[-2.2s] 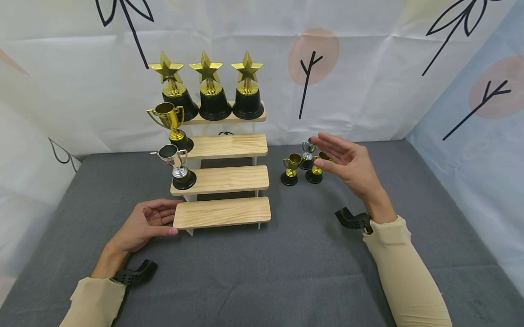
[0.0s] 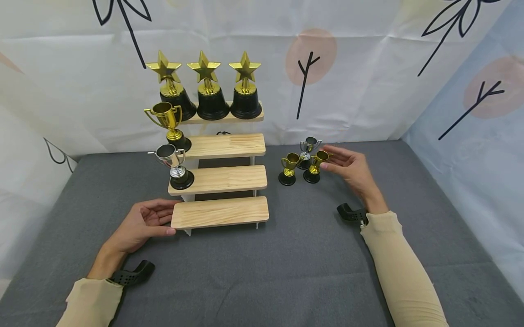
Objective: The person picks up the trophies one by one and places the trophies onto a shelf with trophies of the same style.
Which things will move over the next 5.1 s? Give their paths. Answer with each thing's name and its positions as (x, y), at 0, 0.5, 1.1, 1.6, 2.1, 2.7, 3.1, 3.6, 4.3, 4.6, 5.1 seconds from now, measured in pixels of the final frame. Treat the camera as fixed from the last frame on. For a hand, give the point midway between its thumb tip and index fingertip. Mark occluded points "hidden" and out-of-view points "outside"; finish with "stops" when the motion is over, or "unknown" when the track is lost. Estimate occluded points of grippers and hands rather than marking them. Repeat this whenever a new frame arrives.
small gold cup trophy: (314, 167) (314, 167) (315, 168) (317, 167) (319, 163) (317, 162) (314, 163) (310, 166) (295, 176) (287, 181) (282, 178)
right hand: (322, 156) (318, 158) (318, 160) (319, 159) (320, 155) (318, 154) (315, 155) (310, 159) (294, 169) (285, 175) (279, 171)

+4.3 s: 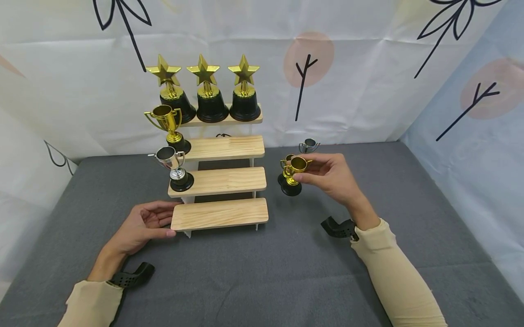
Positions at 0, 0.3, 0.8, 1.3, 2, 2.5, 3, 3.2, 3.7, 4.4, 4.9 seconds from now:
small gold cup trophy: (294, 177) (286, 182) (280, 179) (275, 167) (253, 149) (240, 133) (237, 130) (236, 129) (226, 129) (215, 130) (213, 130)
right hand: (293, 170) (284, 176) (278, 173) (273, 160) (249, 141) (236, 120) (232, 117) (229, 116) (219, 117) (206, 122) (204, 122)

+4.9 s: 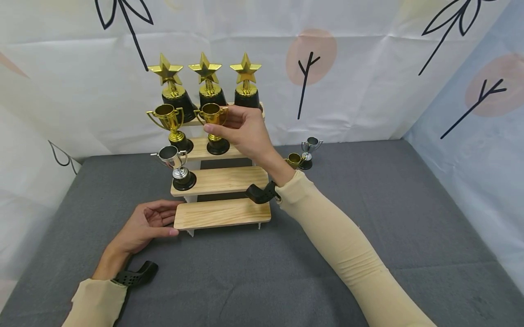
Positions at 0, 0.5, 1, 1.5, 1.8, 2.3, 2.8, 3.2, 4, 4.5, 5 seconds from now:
right hand: (206, 122) (206, 122) (207, 127) (208, 133) (207, 134) (206, 134) (211, 134) (225, 135) (260, 145) (279, 148) (294, 141)

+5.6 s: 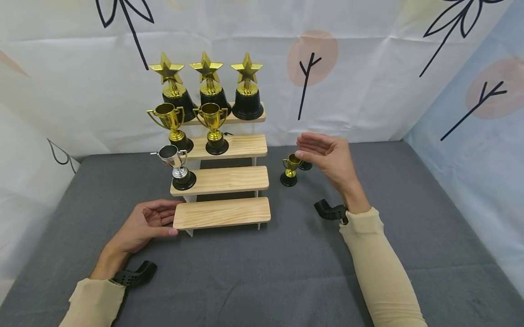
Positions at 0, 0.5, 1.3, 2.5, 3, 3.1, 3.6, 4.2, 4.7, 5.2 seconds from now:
small gold cup trophy: (290, 170) (290, 170) (290, 170) (291, 168) (291, 165) (291, 164) (292, 161) (293, 158) (296, 155) hidden
right hand: (299, 145) (295, 155) (292, 163) (292, 158) (292, 156) (292, 155) (294, 153) (297, 148) (302, 145) (306, 140)

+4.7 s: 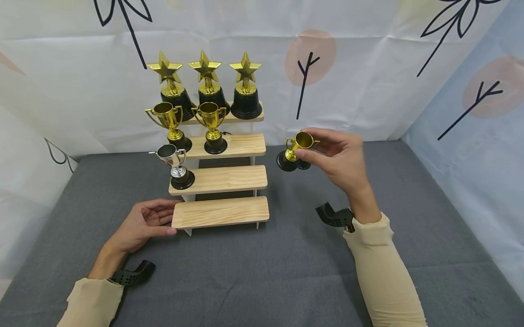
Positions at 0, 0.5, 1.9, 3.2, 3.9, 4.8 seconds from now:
small gold cup trophy: (294, 153) (297, 148) (266, 114) (251, 127) stops
right hand: (301, 144) (305, 140) (270, 102) (251, 114) (248, 112) (246, 110)

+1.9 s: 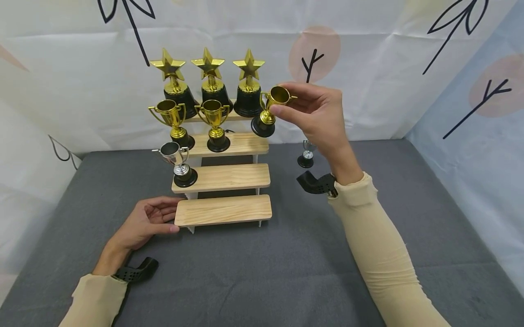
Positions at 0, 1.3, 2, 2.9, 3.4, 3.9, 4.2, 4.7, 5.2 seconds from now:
small gold cup trophy: (269, 113) (254, 125) stops
right hand: (274, 100) (255, 112) (251, 111) (250, 108) (250, 109) (248, 116) (253, 119) (271, 129) (284, 140)

